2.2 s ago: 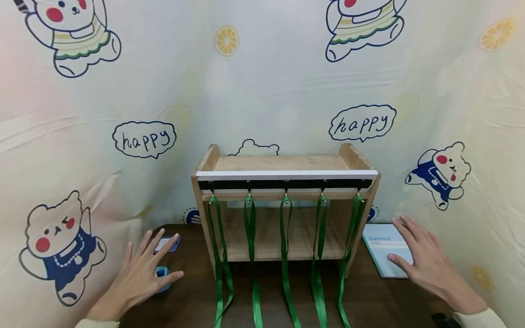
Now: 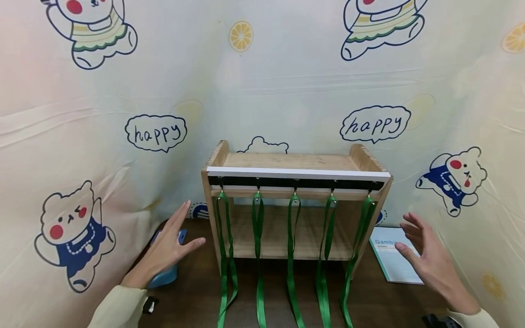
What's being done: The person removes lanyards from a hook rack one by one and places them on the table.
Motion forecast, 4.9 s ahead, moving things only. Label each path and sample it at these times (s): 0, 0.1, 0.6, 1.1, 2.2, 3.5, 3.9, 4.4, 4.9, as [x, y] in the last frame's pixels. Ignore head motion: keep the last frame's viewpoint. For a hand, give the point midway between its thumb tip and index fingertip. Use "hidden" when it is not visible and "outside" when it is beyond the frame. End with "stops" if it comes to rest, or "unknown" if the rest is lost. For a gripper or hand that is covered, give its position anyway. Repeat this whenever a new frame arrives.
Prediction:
green lanyard: [354, 258] [354, 258] [354, 258] [354, 258] [354, 258] [354, 258] [347, 258] [341, 258] [343, 259]
left hand: [189, 220] [190, 218] [194, 207] [200, 202] [205, 204] stops
right hand: [393, 225] [394, 225] [392, 224] [390, 223] [391, 220] [371, 207] [363, 206] [357, 203] [359, 204]

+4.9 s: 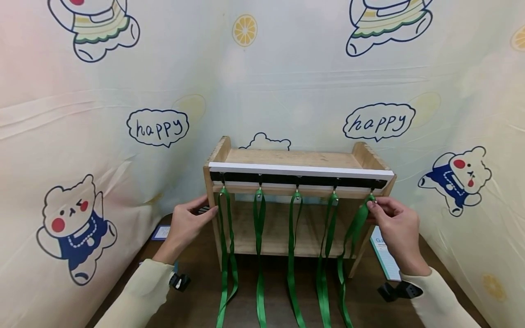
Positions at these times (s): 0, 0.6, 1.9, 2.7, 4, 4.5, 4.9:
green lanyard: [344, 257] [347, 259] [364, 270] [363, 285] [358, 299] stops
right hand: [361, 202] [368, 207] [396, 215] [393, 242] [360, 294] [351, 306] [349, 306]

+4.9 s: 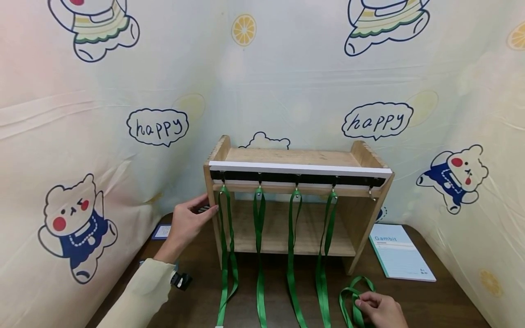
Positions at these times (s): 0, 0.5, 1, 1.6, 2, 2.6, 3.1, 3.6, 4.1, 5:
right hand: [348, 303] [349, 300] [349, 296] [354, 292] [360, 284] [375, 263] [386, 246] [379, 225] [370, 212] [343, 205]

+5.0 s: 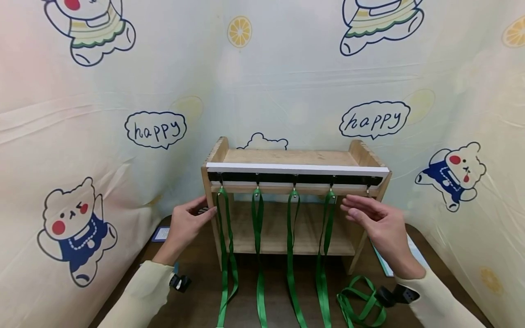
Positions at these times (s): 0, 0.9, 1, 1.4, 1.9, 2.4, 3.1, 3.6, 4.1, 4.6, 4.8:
green lanyard: [322, 255] [322, 255] [322, 255] [319, 255] [321, 255] [322, 255] [324, 257] [325, 261] [323, 265] [321, 270] [321, 271]
right hand: [341, 204] [327, 202] [325, 202] [318, 201] [316, 199] [318, 199] [322, 206] [324, 215] [324, 223] [325, 232] [326, 235]

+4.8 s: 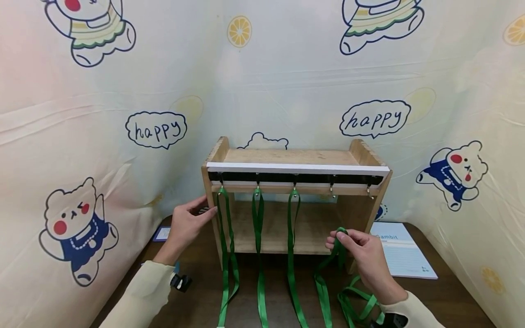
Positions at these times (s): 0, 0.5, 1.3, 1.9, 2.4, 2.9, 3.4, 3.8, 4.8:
green lanyard: [322, 271] [323, 283] [326, 293] [325, 298] [322, 301] stops
right hand: [327, 235] [327, 244] [325, 258] [322, 269] [321, 278] [315, 280] [311, 273] [308, 273] [317, 262]

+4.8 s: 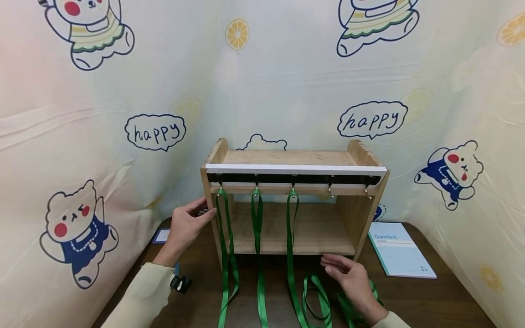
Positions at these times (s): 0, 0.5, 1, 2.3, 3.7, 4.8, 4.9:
right hand: [316, 262] [323, 251] [330, 235] [309, 211] [277, 201] [280, 205] [280, 207]

